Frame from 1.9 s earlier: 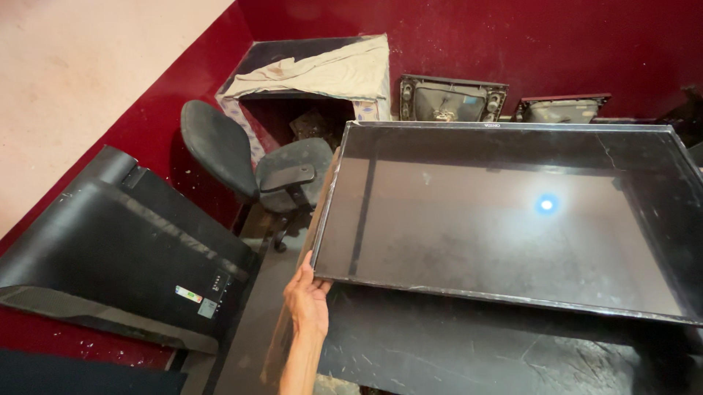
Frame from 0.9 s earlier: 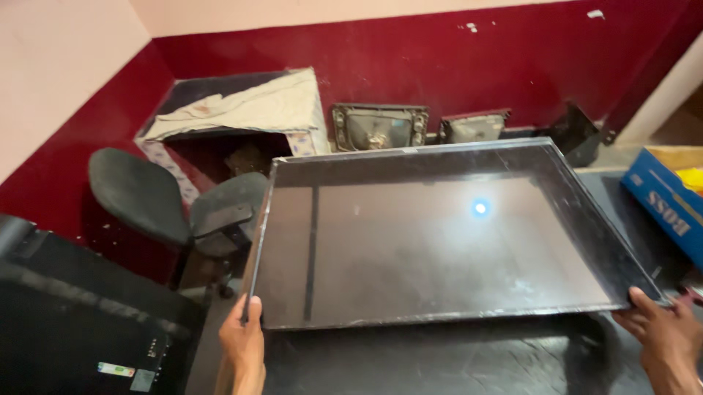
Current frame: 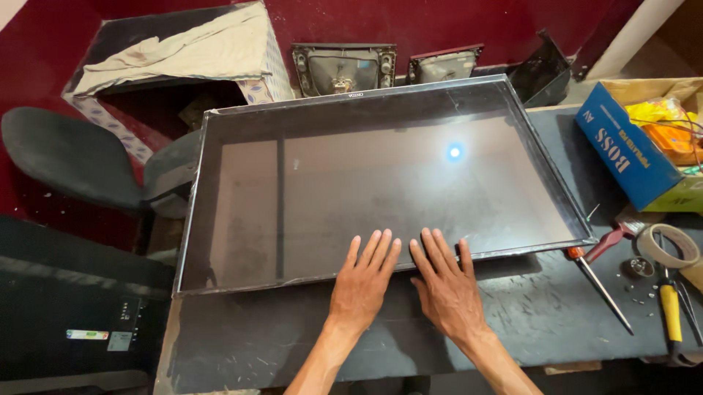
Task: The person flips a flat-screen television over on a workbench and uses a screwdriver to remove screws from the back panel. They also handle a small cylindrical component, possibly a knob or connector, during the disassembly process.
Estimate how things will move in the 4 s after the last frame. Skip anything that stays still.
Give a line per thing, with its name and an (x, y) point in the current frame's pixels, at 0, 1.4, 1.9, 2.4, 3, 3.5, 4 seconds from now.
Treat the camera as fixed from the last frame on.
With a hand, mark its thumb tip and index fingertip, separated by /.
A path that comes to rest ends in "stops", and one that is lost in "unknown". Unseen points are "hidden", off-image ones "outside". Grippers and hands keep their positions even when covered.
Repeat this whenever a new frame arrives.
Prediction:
flat-screen television: (368, 181) (382, 175) (379, 181) (378, 178) (364, 182) stops
left hand: (383, 273)/(395, 239) (389, 278)/(389, 256) (387, 276)/(394, 284) (385, 270)/(394, 279) (353, 270)/(360, 282) (338, 280)/(343, 290) (337, 281)/(337, 285)
right hand: (416, 280)/(415, 244) (438, 276)/(421, 258) (426, 270)/(419, 280) (424, 265)/(417, 274) (445, 254)/(436, 269) (477, 259)/(472, 269) (469, 264)/(466, 267)

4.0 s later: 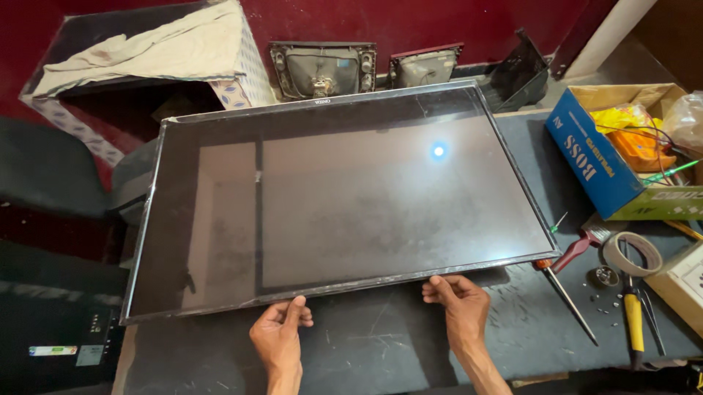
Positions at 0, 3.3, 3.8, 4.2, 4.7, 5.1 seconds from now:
flat-screen television: (330, 192) (369, 221) (366, 214) (365, 209) (363, 205) (360, 202)
left hand: (300, 298)/(301, 302) (183, 316)/(183, 309) (189, 323)/(188, 314) (192, 320)/(188, 308) (194, 318)/(187, 295) (191, 320)/(185, 294)
right hand: (436, 279)/(434, 281) (420, 68)/(410, 36) (253, 218)/(260, 168) (259, 236)/(254, 197) (283, 182)/(290, 177) (283, 167)/(289, 148)

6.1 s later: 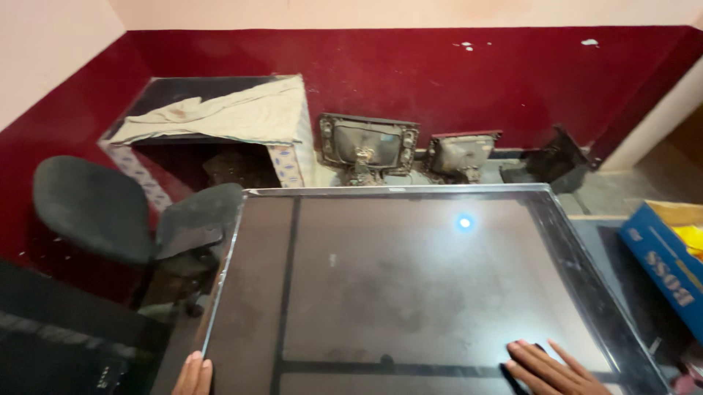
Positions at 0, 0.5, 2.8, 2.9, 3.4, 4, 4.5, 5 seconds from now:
flat-screen television: (412, 296) (408, 291) (478, 202) (474, 197) (474, 197) (458, 191) (450, 198) (428, 224)
left hand: (207, 368)/(207, 356) (208, 352)/(207, 349) (128, 150)/(150, 137) (135, 135)/(157, 129) (161, 150)/(167, 115) (192, 202)/(190, 192) (196, 212)/(209, 214) (209, 211)/(214, 228)
right hand: (526, 390)/(511, 354) (627, 389)/(622, 330) outside outside (691, 119)/(682, 111) (669, 167)/(650, 149) (674, 176)/(641, 168) (624, 167)/(616, 192)

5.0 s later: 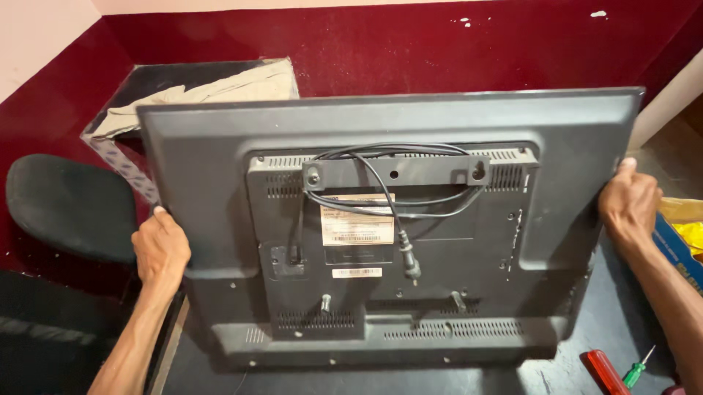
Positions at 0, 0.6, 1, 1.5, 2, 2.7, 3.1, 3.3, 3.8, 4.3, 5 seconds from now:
flat-screen television: (390, 230) (361, 272) (358, 280) (354, 279) (349, 279) (376, 286) stops
small round metal cup with screws: hidden hidden hidden hidden outside outside outside outside outside outside (497, 323)
left hand: (161, 206)/(171, 224) (179, 249)/(174, 267) (191, 256)/(186, 269) (196, 255)/(189, 267) (196, 259)/(186, 271) (255, 257)/(244, 248) (364, 320)/(348, 286) (366, 330)/(350, 297) (428, 385)/(423, 349) outside/(436, 385) (474, 340)/(462, 304)
right hand: (632, 159)/(621, 185) (539, 208)/(549, 230) (525, 225)/(532, 245) (515, 227)/(525, 247) (514, 227)/(520, 245) (503, 247)/(517, 234) (589, 354)/(593, 338) (571, 380)/(585, 353) outside outside (486, 334)/(486, 294)

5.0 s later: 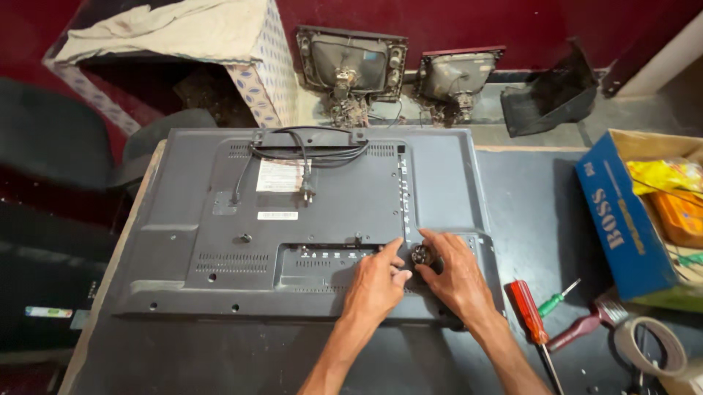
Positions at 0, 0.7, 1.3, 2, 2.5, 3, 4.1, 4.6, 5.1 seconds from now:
right hand: (420, 267)/(422, 228) (423, 268)/(415, 251) (425, 268)/(420, 259) (419, 266)/(418, 255) (419, 257)/(423, 256) (419, 257)/(422, 253) (421, 257)/(424, 251) (424, 254)/(427, 249) (418, 259)/(424, 245)

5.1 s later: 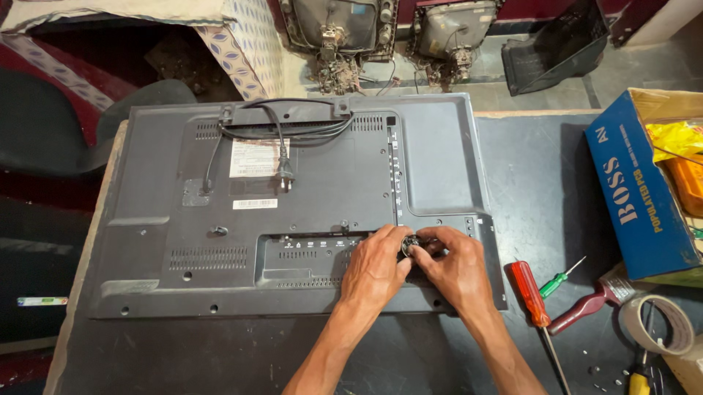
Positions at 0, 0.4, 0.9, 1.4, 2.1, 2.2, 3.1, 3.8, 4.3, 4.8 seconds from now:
right hand: (415, 247)/(422, 231) (420, 240)/(423, 230) (428, 240)/(424, 232) (447, 247)/(431, 236) (439, 269)/(418, 255) (445, 265)/(426, 251) (424, 262)/(431, 237) (421, 249)/(424, 239) (428, 249)/(424, 240) (447, 249)/(431, 238)

